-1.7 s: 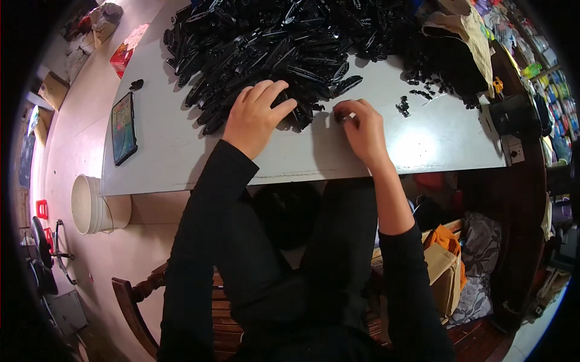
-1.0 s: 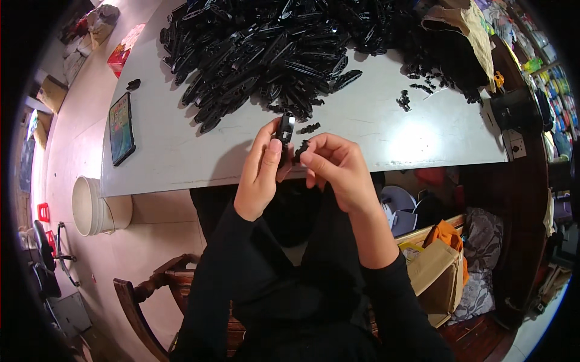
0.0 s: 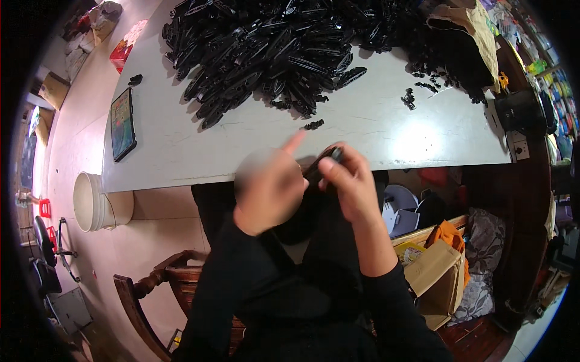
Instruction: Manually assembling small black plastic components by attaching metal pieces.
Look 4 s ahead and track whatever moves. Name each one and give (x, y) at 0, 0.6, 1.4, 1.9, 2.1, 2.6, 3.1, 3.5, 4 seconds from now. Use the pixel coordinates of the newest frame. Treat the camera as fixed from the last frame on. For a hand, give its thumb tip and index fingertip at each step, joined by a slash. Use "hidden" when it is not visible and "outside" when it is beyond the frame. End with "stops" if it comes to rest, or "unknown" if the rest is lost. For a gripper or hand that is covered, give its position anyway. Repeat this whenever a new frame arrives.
glossy black plastic clip body: (324, 164) (333, 142) (322, 168) hidden hidden hidden hidden hidden hidden
glossy black plastic clip body: (213, 119) (222, 124) (284, 148) (333, 159) (309, 135) hidden hidden hidden hidden
glossy black plastic clip body: hidden hidden (209, 118) (209, 118) (209, 115) (223, 132) (246, 144) (268, 152) (284, 164)
small black toothed insert: (314, 125) (307, 136) hidden hidden hidden hidden hidden hidden hidden
small black toothed insert: (281, 105) (281, 105) (281, 105) (281, 105) (281, 105) (280, 128) (279, 156) hidden hidden
left hand: (296, 174)/(291, 133) (227, 129)/(213, 122) (280, 165)/(277, 129) (252, 146)/(247, 119) (211, 119)/(199, 104) (221, 141)/(225, 137) (247, 155)/(251, 142) (270, 168)/(263, 136) (279, 180)/(271, 144)
right hand: (322, 162)/(325, 157) (309, 141)/(314, 141) (289, 157)/(295, 159) (328, 125)/(323, 134) (297, 109)/(299, 113) (284, 129)/(288, 122) (281, 163)/(285, 161) (276, 168)/(278, 166) (286, 172)/(289, 169)

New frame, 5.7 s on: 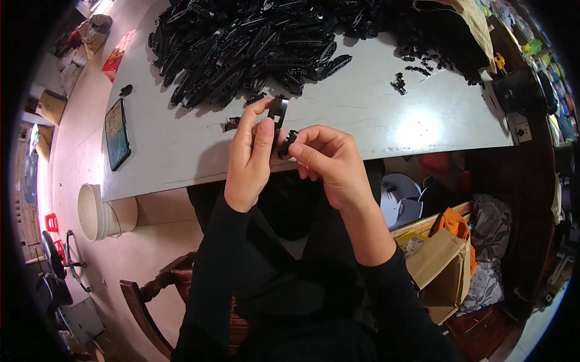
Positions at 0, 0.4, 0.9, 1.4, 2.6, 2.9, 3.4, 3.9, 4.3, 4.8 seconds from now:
glossy black plastic clip body: (275, 118) (291, 126) (298, 145) (264, 126) (296, 130) (298, 139) hidden hidden hidden hidden
glossy black plastic clip body: hidden hidden hidden hidden (262, 111) (278, 125) (324, 147) (301, 119) (291, 154) (301, 154)
glossy black plastic clip body: hidden hidden hidden hidden (194, 150) (194, 150) (194, 150) (222, 138) (246, 138) (261, 152)
small black toothed insert: (288, 143) (303, 147) hidden hidden hidden hidden hidden hidden hidden hidden
left hand: (270, 119)/(275, 104) (284, 144)/(281, 106) (295, 160)/(290, 125) (219, 109)/(226, 93) (262, 126)/(254, 94) (276, 140)/(271, 108) (204, 150)/(189, 139) (217, 143)/(223, 136) (247, 150)/(246, 124) (262, 166)/(254, 129)
right hand: (298, 143)/(298, 143) (297, 155)/(295, 149) (299, 149)/(309, 141) (262, 133)/(259, 116) (272, 129)/(273, 129) (281, 131)/(286, 134) (329, 116)/(324, 122) (283, 122)/(292, 120) (255, 152)/(256, 152) (267, 152)/(274, 152)

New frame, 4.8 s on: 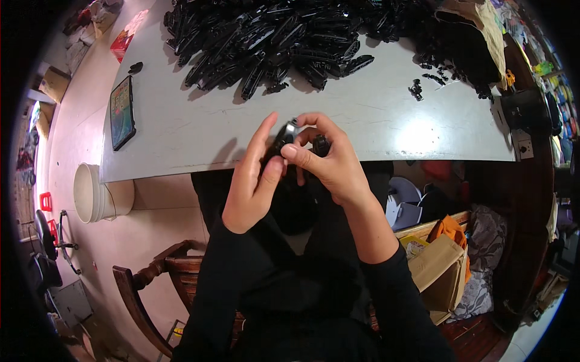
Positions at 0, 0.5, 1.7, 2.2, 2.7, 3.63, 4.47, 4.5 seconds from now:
glossy black plastic clip body: (252, 81) (252, 81) (278, 118) (350, 114) (329, 84) (355, 101) (337, 141) (337, 142)
small black toothed insert: hidden hidden hidden hidden hidden (334, 110) (305, 135) (304, 135)
left hand: (279, 157)/(272, 118) (257, 118)/(254, 91) (273, 131)/(274, 103) (310, 110)/(316, 85) (294, 69)/(289, 54) (264, 119)/(278, 108) (271, 124)/(284, 111) (273, 124)/(284, 109)
right hand: (286, 143)/(292, 143) (282, 144)/(283, 126) (284, 126)/(289, 116) (351, 108)/(350, 100) (326, 84)/(329, 76) (337, 98)/(337, 89) (311, 138)/(314, 137) (310, 139)/(312, 138)

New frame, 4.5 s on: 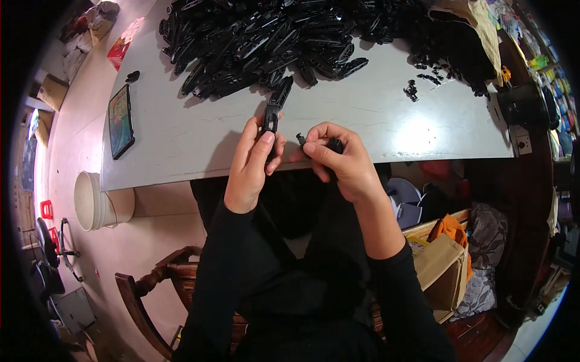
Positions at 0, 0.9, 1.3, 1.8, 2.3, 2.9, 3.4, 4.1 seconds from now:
glossy black plastic clip body: (333, 147) (341, 158) hidden hidden hidden hidden hidden hidden
glossy black plastic clip body: (269, 126) (315, 148) hidden hidden hidden hidden hidden hidden
glossy black plastic clip body: (281, 92) (281, 92) (281, 92) (271, 111) (259, 95) (302, 126) (320, 144) hidden
small black toothed insert: hidden (415, 89) (415, 89) (364, 116) (350, 106) (318, 142) hidden hidden
left hand: (269, 130)/(280, 115) (310, 166)/(314, 121) (312, 125)/(312, 100) (269, 111)/(260, 101) (258, 101)/(251, 85) (283, 123)/(294, 112) (309, 155)/(312, 121) (235, 104)/(222, 99)
right hand: (307, 144)/(309, 143) (307, 154)/(317, 158) (355, 146)/(357, 141) (361, 114)/(357, 105) (344, 108)/(353, 105) (306, 146)/(309, 146) (318, 142)/(320, 147) (279, 137)/(281, 131)

